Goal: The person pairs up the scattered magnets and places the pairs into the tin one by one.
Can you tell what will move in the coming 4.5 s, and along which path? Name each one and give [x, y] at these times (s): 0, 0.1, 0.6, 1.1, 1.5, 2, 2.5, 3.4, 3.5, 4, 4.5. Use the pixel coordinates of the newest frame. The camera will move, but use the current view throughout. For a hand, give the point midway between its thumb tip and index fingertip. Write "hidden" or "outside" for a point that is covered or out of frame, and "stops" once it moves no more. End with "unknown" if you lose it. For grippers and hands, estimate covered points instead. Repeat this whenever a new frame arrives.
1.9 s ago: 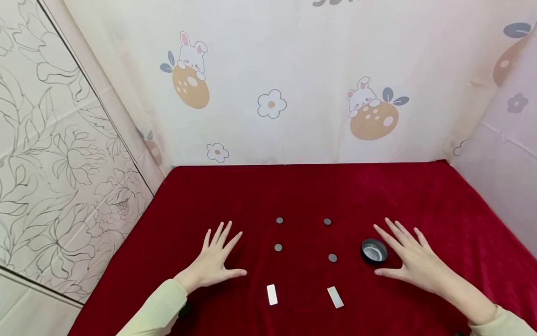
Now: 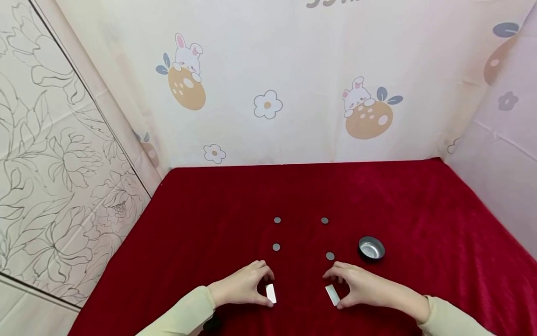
silver rectangular magnet: [271, 293] [271, 293] [272, 294] [278, 291] [286, 291] [292, 291] [297, 293] [298, 295] [298, 295] [300, 289] [309, 275]
silver rectangular magnet: [332, 295] [332, 295] [333, 295] [327, 293] [319, 292] [313, 292] [305, 293] [306, 297] [306, 297] [308, 291] [317, 276]
left hand: [281, 296] [281, 297] [280, 298] [287, 296] [295, 295] [301, 296] [305, 296] [307, 294] [308, 295] [310, 288] [318, 272]
right hand: [340, 296] [341, 297] [341, 301] [337, 298] [329, 297] [322, 297] [316, 298] [328, 279] [332, 276] [353, 260] [370, 252]

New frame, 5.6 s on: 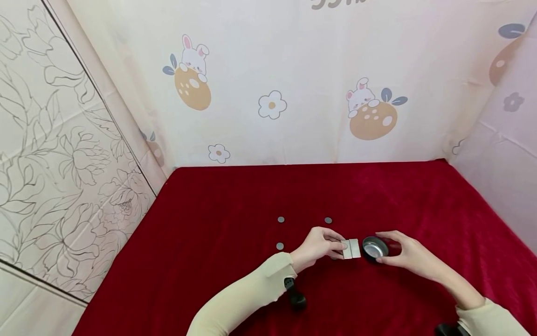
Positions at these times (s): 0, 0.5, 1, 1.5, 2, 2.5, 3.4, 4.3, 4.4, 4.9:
silver rectangular magnet: [347, 249] [358, 247] [365, 246] stops
silver rectangular magnet: [355, 248] [365, 245] [373, 245] stops
left hand: [357, 246] [367, 243] [375, 242] [377, 244] [380, 245] [373, 243] [339, 242] [307, 246] [303, 247] [291, 248]
right hand: [386, 248] [385, 249] [384, 249] [384, 250] [384, 249] [384, 250] [365, 242] [345, 247] [344, 248] [338, 255]

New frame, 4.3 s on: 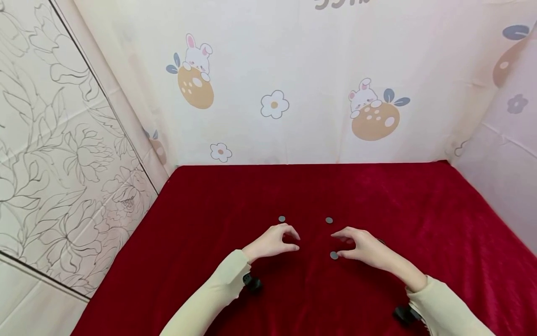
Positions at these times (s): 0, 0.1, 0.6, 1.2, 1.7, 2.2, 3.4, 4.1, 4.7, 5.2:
round gray magnet: [280, 245] [280, 245] [280, 245] [280, 245] [281, 246] [288, 248] [303, 252] stops
round gray magnet: [334, 255] [334, 255] [334, 255] [334, 255] [333, 254] [328, 254] [314, 253] stops
left hand: [308, 246] [304, 246] [292, 248] [290, 248] [291, 249] [298, 252] [313, 256] [316, 258] [318, 256] [322, 258]
right hand: [345, 247] [344, 248] [338, 255] [339, 258] [341, 257] [336, 256] [322, 256] [322, 257] [329, 251] [352, 245]

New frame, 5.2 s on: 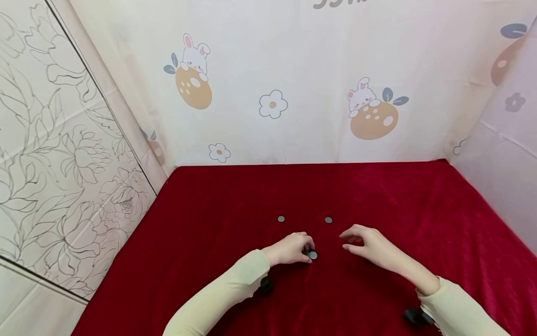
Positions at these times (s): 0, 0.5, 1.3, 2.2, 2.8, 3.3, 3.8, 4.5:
round gray magnet: [306, 254] [307, 254] [313, 253] [343, 247] [357, 245] [367, 246] [372, 246] hidden
round gray magnet: [313, 255] [313, 255] [319, 255] [348, 249] [363, 247] [373, 247] [377, 249] hidden
left hand: [321, 258] [323, 259] [329, 258] [358, 252] [373, 251] [382, 253] [387, 251] [359, 237]
right hand: [352, 244] [372, 244] [389, 245] [386, 249] [386, 250] [386, 251] [385, 249] [374, 237]

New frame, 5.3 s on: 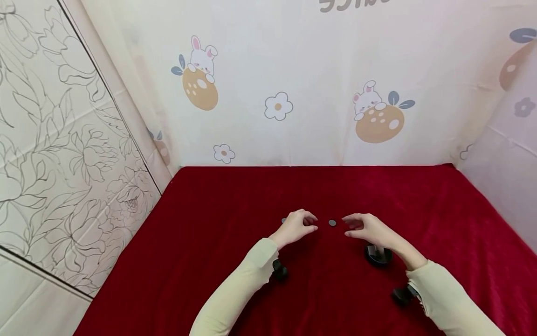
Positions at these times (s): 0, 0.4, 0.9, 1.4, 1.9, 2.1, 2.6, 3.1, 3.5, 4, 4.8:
round gray magnet: [284, 220] [284, 220] [284, 220] [285, 220] [285, 221] [285, 221] [290, 224] [297, 225] [301, 226] [305, 228] [308, 229]
round gray magnet: [332, 223] [332, 223] [332, 223] [333, 223] [333, 223] [333, 223] [331, 225] [325, 226] [321, 227] [317, 229] [313, 230]
left hand: [326, 225] [311, 220] [299, 221] [296, 222] [296, 223] [297, 224] [301, 226] [308, 228] [312, 229] [316, 230] [319, 232]
right hand: [354, 228] [346, 222] [343, 222] [342, 225] [341, 226] [341, 226] [340, 227] [336, 229] [332, 230] [326, 231] [324, 232]

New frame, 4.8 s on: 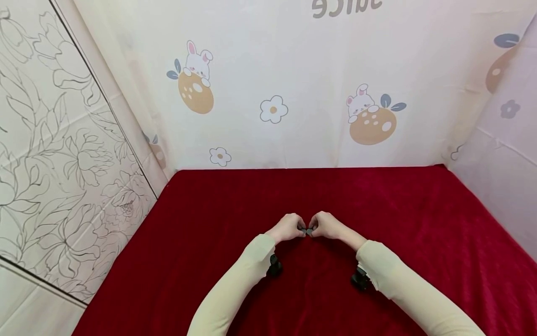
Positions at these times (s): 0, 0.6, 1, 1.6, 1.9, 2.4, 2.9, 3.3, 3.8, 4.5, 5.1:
round gray magnet: [304, 231] [304, 230] [305, 230] [306, 230] [306, 230] [305, 232] [310, 233] [317, 233] [330, 236] [348, 242] [358, 242]
round gray magnet: [309, 231] [310, 232] [310, 231] [310, 232] [310, 232] [309, 235] [315, 235] [323, 235] [336, 239] [354, 244] [364, 245]
left hand: [315, 233] [317, 233] [320, 233] [320, 236] [320, 235] [320, 237] [325, 238] [333, 239] [346, 242] [364, 248] [375, 248]
right hand: [320, 233] [329, 229] [340, 234] [362, 239] [371, 241] [380, 246] [385, 253] stops

